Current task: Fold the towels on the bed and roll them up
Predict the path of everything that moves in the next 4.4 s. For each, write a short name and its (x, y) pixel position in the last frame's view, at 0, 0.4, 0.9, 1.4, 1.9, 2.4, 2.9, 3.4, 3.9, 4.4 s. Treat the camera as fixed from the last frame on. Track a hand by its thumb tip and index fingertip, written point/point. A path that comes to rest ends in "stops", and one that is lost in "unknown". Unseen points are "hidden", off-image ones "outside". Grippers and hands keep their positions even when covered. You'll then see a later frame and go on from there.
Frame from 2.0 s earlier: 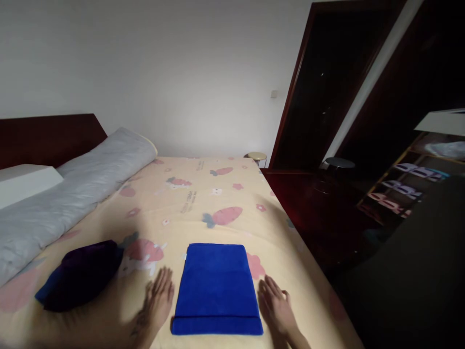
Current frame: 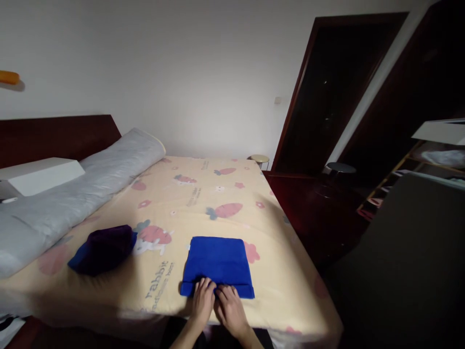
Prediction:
left hand: (205, 291)/(213, 285) (196, 287)/(202, 279) (201, 283)/(207, 273) (198, 279)/(202, 266) (200, 272)/(205, 260) (205, 266)/(209, 252) (205, 258)/(210, 245) (190, 265)/(195, 250) (197, 299)/(205, 281) (193, 299)/(203, 284)
right hand: (224, 301)/(218, 290) (230, 295)/(226, 284) (232, 287)/(230, 276) (229, 278)/(228, 269) (228, 272)/(227, 263) (230, 268)/(228, 257) (226, 260)/(225, 249) (252, 269)/(250, 255) (233, 310)/(226, 290) (249, 300)/(239, 285)

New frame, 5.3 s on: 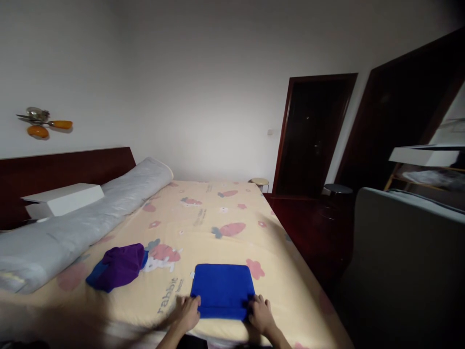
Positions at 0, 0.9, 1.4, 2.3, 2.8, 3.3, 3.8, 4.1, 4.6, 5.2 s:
left hand: (194, 313)/(202, 303) (210, 312)/(218, 296) (207, 305)/(212, 295) (199, 304)/(200, 292) (220, 307)/(223, 291) (208, 301)/(213, 287) (209, 290)/(213, 277) (197, 283)/(199, 272) (209, 317)/(222, 298) (193, 300)/(200, 292)
right hand: (254, 316)/(247, 305) (225, 313)/(220, 302) unknown

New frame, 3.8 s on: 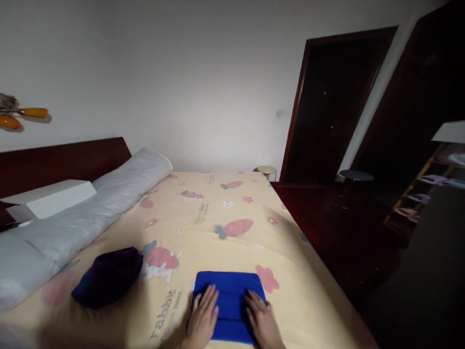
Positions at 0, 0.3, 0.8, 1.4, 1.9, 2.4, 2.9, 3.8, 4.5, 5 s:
left hand: (212, 310)/(216, 292) (197, 298)/(199, 284) (212, 344)/(227, 322) (192, 322)/(201, 310) (219, 326)/(224, 306) (224, 312)/(227, 297) (215, 308)/(221, 289) (199, 332)/(209, 313) (204, 317)/(211, 299) (204, 309)/(209, 293)
right hand: (249, 310)/(244, 299) (261, 303)/(257, 290) outside/(230, 329) (266, 330)/(258, 318) (236, 329)/(234, 308) (235, 316)/(230, 302) (232, 313)/(227, 294) (259, 339)/(248, 316) (252, 327)/(247, 306) (253, 318)/(252, 299)

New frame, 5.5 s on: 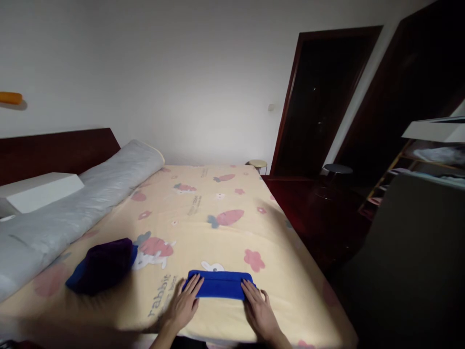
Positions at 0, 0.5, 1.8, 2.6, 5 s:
royal blue towel: (221, 285) (221, 290) (220, 278) (244, 304) (304, 268)
right hand: (249, 302)/(241, 284) (243, 296)/(237, 277) (247, 283)/(238, 273) (259, 297)/(253, 292) unknown

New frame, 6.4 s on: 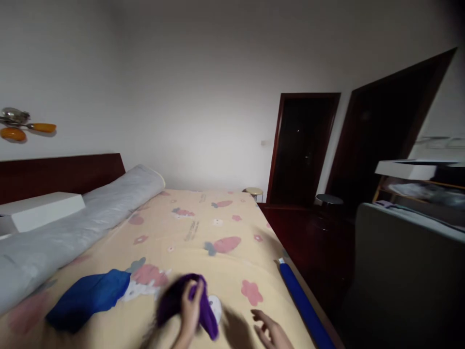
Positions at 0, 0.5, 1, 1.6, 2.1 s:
purple towel: (183, 302) (238, 347) (234, 289) (210, 320) (203, 318)
left hand: (200, 283)/(200, 288) (236, 310)/(232, 310) (169, 261)/(167, 256) (170, 260)/(174, 255) (166, 255)/(168, 257)
right hand: (253, 326)/(248, 313) (243, 322)/(235, 308) (290, 256)/(287, 252) (253, 278)/(255, 269) (237, 326)/(227, 300)

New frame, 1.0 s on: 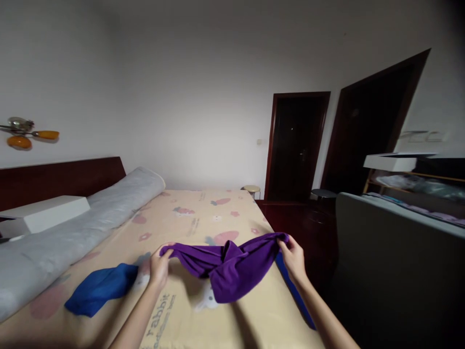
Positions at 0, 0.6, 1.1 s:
purple towel: (230, 266) (210, 291) (204, 290)
right hand: (277, 238)/(276, 236) (248, 260)/(250, 254) (235, 301)/(226, 281)

